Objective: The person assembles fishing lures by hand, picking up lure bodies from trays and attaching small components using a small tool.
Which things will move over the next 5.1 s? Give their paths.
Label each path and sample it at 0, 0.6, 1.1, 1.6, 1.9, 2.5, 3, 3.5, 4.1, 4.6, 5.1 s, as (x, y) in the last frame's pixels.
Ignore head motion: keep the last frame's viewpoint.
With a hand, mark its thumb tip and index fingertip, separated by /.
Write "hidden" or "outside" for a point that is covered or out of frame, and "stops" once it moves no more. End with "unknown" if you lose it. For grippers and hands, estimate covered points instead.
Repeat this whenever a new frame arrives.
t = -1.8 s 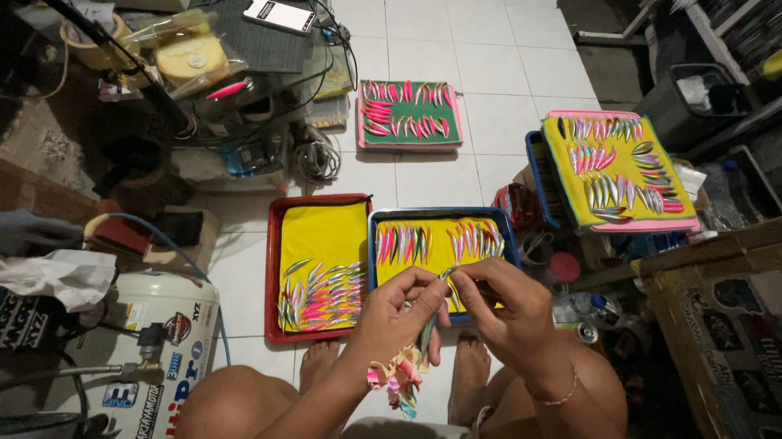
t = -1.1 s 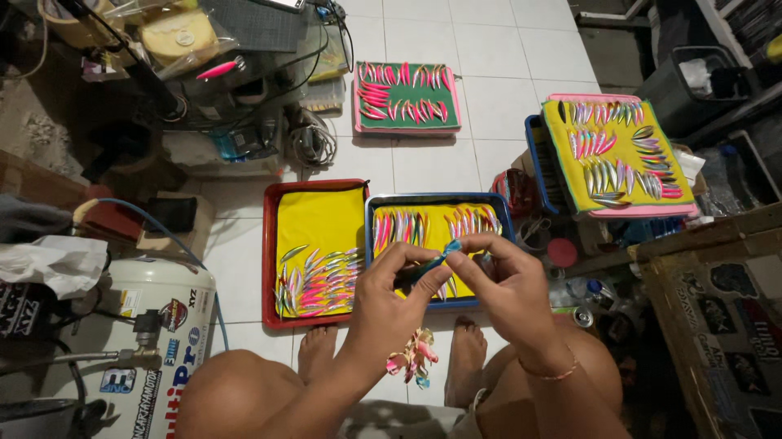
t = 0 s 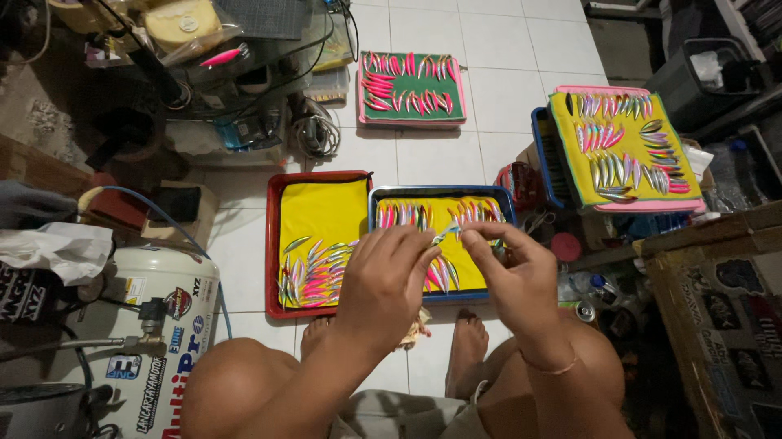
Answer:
teal-green fishing lure: (434, 240) (427, 242) (408, 238) (392, 232) (387, 230) (386, 230) (394, 231) (401, 226) (406, 229) (422, 246) (418, 257)
small teal-handled tool: (491, 254) (480, 274) (480, 276) (500, 238) hidden hidden hidden hidden (490, 275) (487, 264) (484, 264)
small strip of masking tape: (451, 229) (447, 232) (441, 246) (431, 247) (428, 252) hidden hidden hidden hidden hidden (440, 246)
wad of paint-stained tape scraps: (415, 329) (404, 334) (379, 305) (368, 309) (374, 316) (383, 323) (390, 326) (389, 331) (391, 336) (392, 338) (397, 343)
left hand: (435, 247)/(433, 238) (433, 248)/(434, 234) (407, 222)/(401, 221) (381, 213)/(389, 219) (389, 219)/(386, 220) (400, 225)/(392, 222) (413, 232)/(404, 229) (425, 240)/(419, 217) (426, 245)/(423, 209) (426, 259)/(437, 221) (425, 252)/(437, 252)
right hand: (470, 236)/(470, 226) (458, 241)/(455, 233) (458, 243)/(457, 239) (485, 232)/(450, 228) (446, 263)/(443, 233) (446, 266)/(431, 244) (449, 266)/(439, 248) (475, 249)/(464, 218) (435, 268)/(432, 256) (441, 257)/(433, 249) (446, 244)/(444, 240)

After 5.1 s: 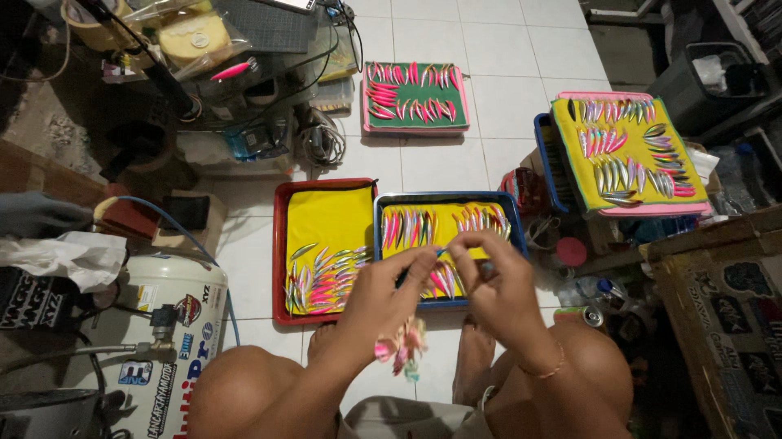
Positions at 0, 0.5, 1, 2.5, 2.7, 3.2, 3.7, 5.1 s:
teal-green fishing lure: (422, 263) (426, 282) (430, 276) (383, 250) (394, 247) (423, 240) (412, 240) (419, 253)
small teal-handled tool: (486, 270) (517, 253) (511, 248) (491, 295) (448, 354) (440, 350) (428, 356) (457, 288)
small strip of masking tape: (442, 252) (461, 261) (464, 247) (463, 272) (398, 297) hidden hidden hidden
wad of paint-stained tape scraps: (402, 348) (404, 364) (402, 363) (392, 323) (387, 319) (381, 313) (371, 306) (364, 315)
left hand: (428, 258)/(440, 258) (448, 274)/(458, 268) (449, 279)/(453, 267) (407, 236)/(413, 241) (396, 234)/(409, 240) (394, 225)/(407, 227) (394, 227)/(396, 223) (390, 227)/(402, 229)
right hand: (449, 250)/(447, 246) (474, 240)/(465, 244) (475, 238)/(453, 249) (456, 263)/(444, 261) (416, 321)/(405, 305) (393, 334)/(394, 310) (393, 324)/(383, 301) (427, 274)/(420, 243)

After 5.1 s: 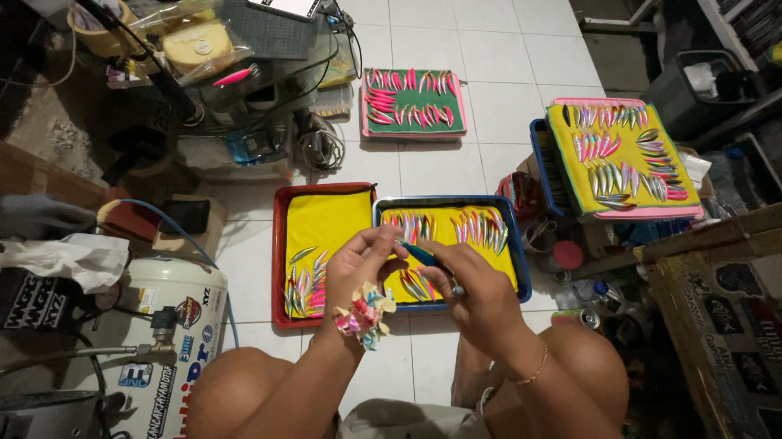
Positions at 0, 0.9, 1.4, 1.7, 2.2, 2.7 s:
teal-green fishing lure: (418, 254) (428, 259) (431, 252) (432, 256) (426, 254) (445, 239)
small teal-handled tool: (456, 288) (472, 288) (472, 289) (473, 292) (464, 290) (486, 277)
wad of paint-stained tape scraps: (365, 315) (390, 325) (367, 320) (357, 315) (361, 317) (345, 303)
left hand: (390, 228)/(401, 231) (415, 243)/(408, 231) (397, 230)/(419, 235) (402, 230)/(412, 233) (403, 234)/(414, 237) (348, 207)/(375, 231)
right hand: (426, 274)/(420, 244) (442, 271)/(424, 255) (445, 270)/(429, 250) (445, 270)/(433, 250) (437, 271)/(428, 248) (461, 256)/(448, 241)

